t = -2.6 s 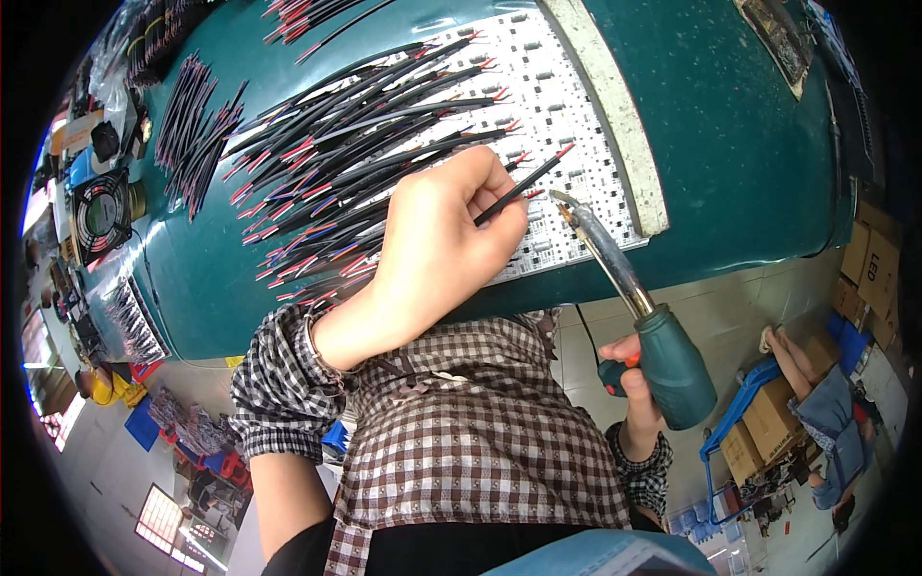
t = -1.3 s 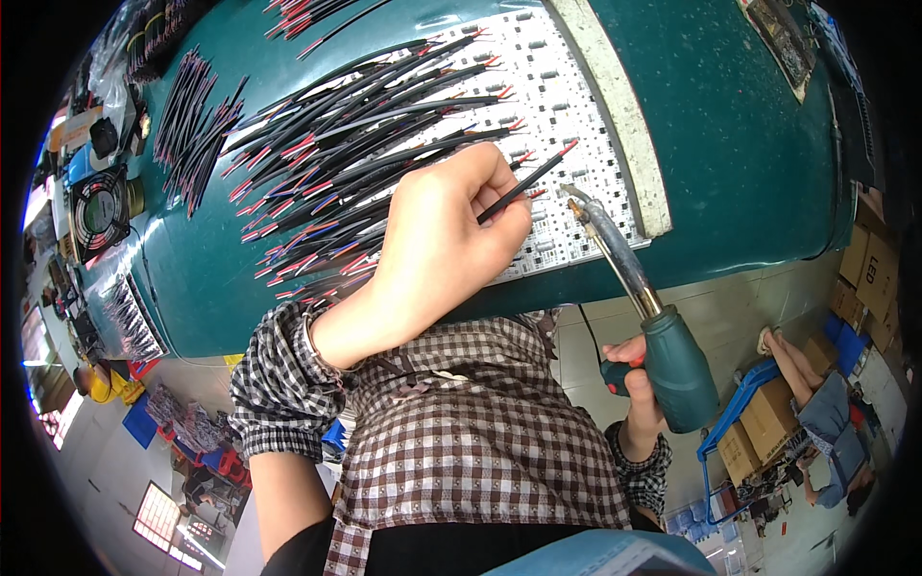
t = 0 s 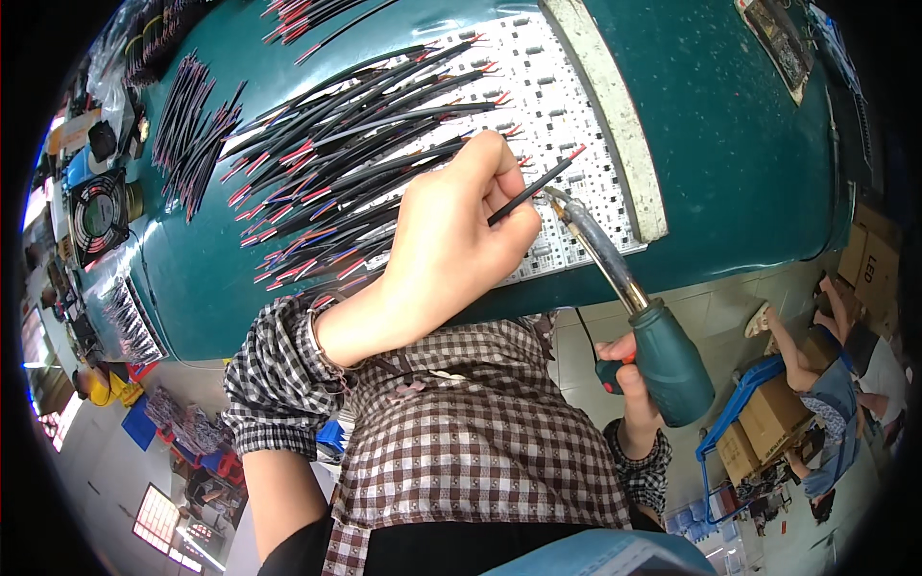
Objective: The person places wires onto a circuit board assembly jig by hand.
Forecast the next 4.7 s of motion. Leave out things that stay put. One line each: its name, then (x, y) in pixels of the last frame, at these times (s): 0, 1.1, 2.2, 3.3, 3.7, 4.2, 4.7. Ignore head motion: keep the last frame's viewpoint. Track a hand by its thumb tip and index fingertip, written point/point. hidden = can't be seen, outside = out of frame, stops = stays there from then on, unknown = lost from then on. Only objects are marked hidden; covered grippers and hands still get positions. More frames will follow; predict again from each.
black wire with red tips: (498, 215) hidden (414, 324) (486, 253) stops
left hand: (522, 212)/(502, 192) (477, 179)/(461, 181) (459, 306)/(456, 293) (508, 243)/(502, 241) stops
right hand: (602, 373)/(626, 322) (614, 330)/(626, 299) (680, 388)/(673, 315) (609, 392)/(627, 351) (603, 387)/(625, 341) (596, 382)/(623, 336) (589, 386)/(620, 338)

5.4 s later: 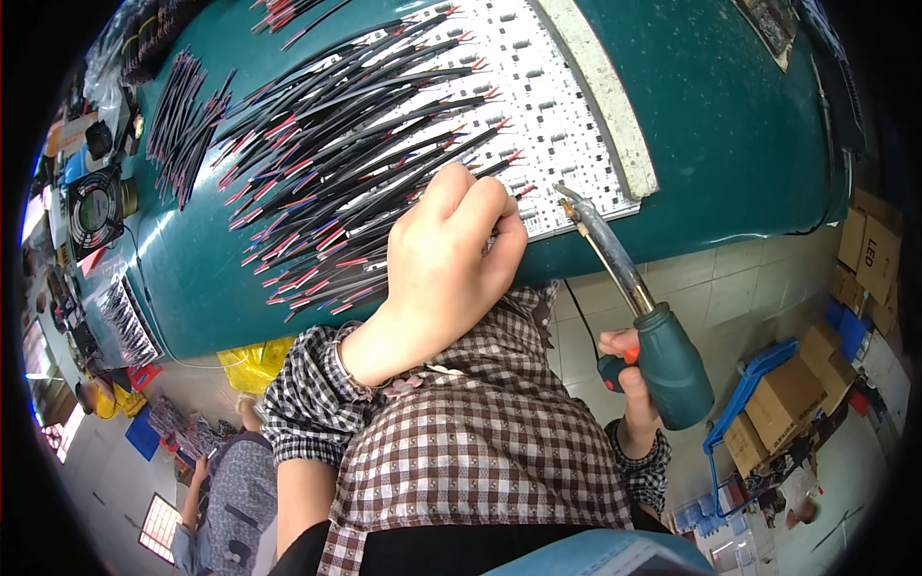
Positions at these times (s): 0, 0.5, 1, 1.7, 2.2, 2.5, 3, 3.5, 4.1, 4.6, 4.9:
black wire with red tips: (493, 225) (491, 225) (492, 225) (496, 226) (496, 222) (495, 225) (494, 219) (523, 221) stops
black wire with red tips: (329, 12) (329, 12) (329, 12) (329, 12) (329, 12) (329, 12) (357, 12) (376, 14) (391, 107) (493, 267) (496, 268)
left hand: (505, 218)/(499, 219) (507, 219)/(498, 220) (509, 219)/(499, 219) (510, 220)/(501, 221) (513, 217)/(504, 217) (512, 218)/(504, 219) (510, 210)/(501, 213) outside (416, 118)/(426, 96) (522, 259)/(512, 256) (526, 260)/(514, 256)
right hand: (607, 371)/(631, 318) (600, 372)/(628, 318) (596, 369)/(624, 317) (610, 371)/(615, 318) (605, 367)/(628, 312) (599, 366)/(625, 313) (623, 366)/(636, 313) (736, 364)/(722, 298) (710, 406)/(696, 346) (661, 411)/(654, 352) (619, 405)/(635, 363)

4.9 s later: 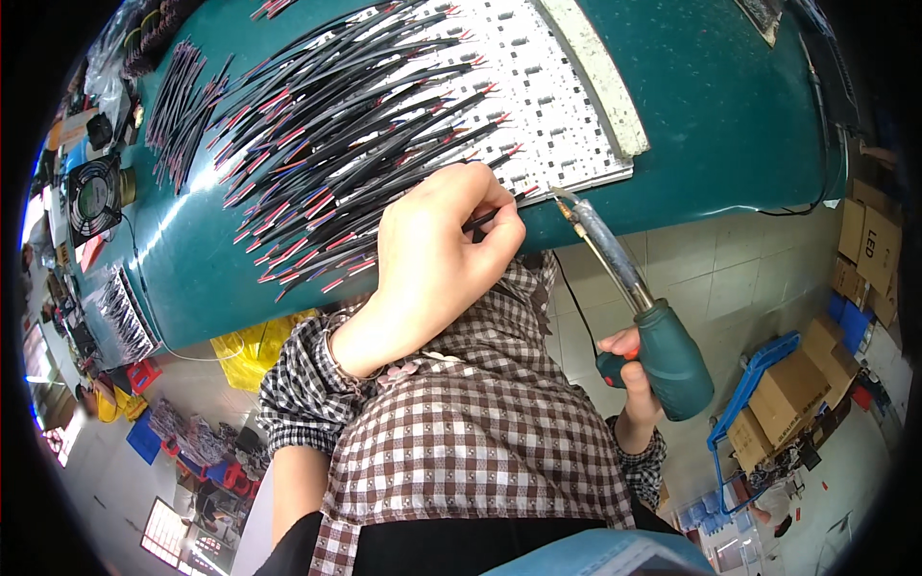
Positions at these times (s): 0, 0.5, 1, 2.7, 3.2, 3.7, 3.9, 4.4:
black wire with red tips: (475, 223) (476, 223) (477, 224) (479, 222) (480, 221) (497, 221) stops
right hand: (612, 369)/(627, 326) (601, 364)/(623, 320) (587, 366)/(618, 320) (589, 363)/(618, 314) (601, 364)/(627, 311) (601, 360)/(626, 308) (599, 358)/(623, 306) (589, 360)/(617, 314)

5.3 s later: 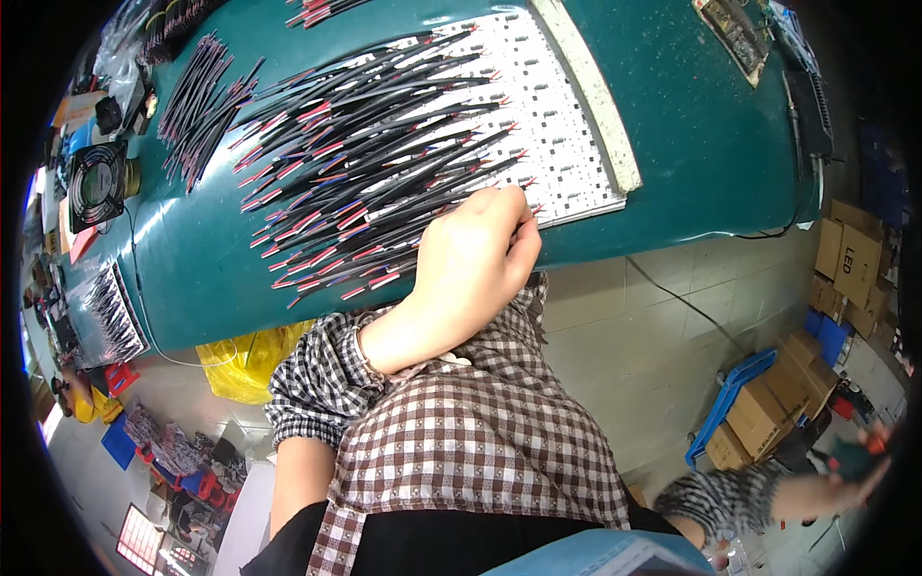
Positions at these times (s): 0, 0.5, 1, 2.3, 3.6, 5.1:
black wire with red tips: (490, 240) (473, 310) (473, 310) (473, 310) hidden hidden
bunch of black wires with red and blue tips: hidden (116, 83) (211, 71) outside outside outside
left hand: (527, 227)/(517, 223) (449, 248)/(468, 190) (216, 87)/(209, 65) outside (534, 99)/(520, 94) (529, 103)/(520, 101)

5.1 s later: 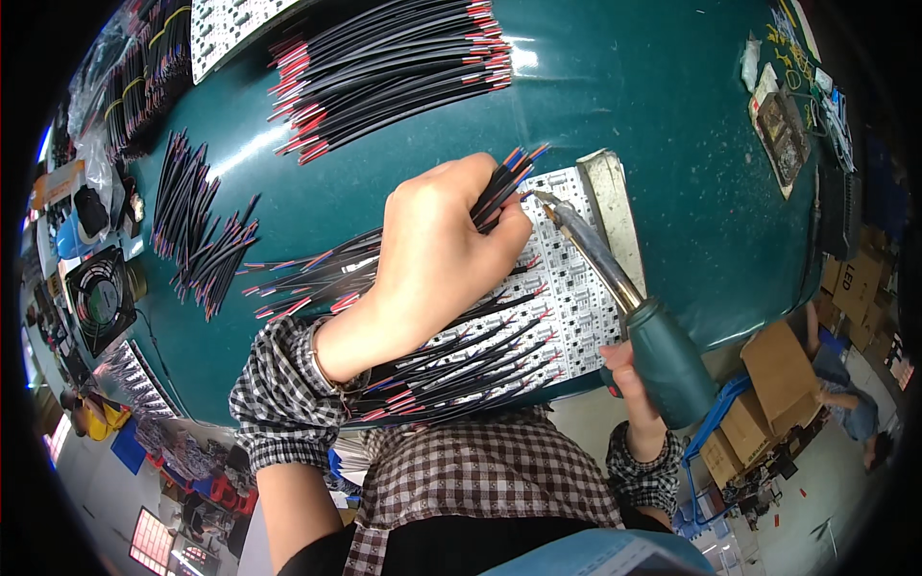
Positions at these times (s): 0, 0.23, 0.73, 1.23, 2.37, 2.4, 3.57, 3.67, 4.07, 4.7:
bunch of black wires with red and blue tips: (493, 196) (492, 197) (488, 198) (492, 197) (492, 193) (493, 193) (469, 239) (461, 234) (475, 232) (485, 238)
left hand: (500, 206)/(492, 205) (498, 205)/(493, 203) (508, 203)/(489, 204) (503, 202)/(483, 206) (503, 200)/(482, 202) (504, 200)/(483, 202) (499, 244)/(488, 227) (489, 239)/(475, 226) (500, 233)/(480, 228) (509, 233)/(480, 244)
right hand: (593, 373)/(624, 322) (594, 374)/(624, 324) (625, 371)/(653, 302) (599, 369)/(633, 306) (608, 373)/(644, 304) (609, 372)/(645, 304) (680, 408)/(662, 349) (676, 410)/(658, 349) (661, 403)/(661, 328) (605, 393)/(631, 335)

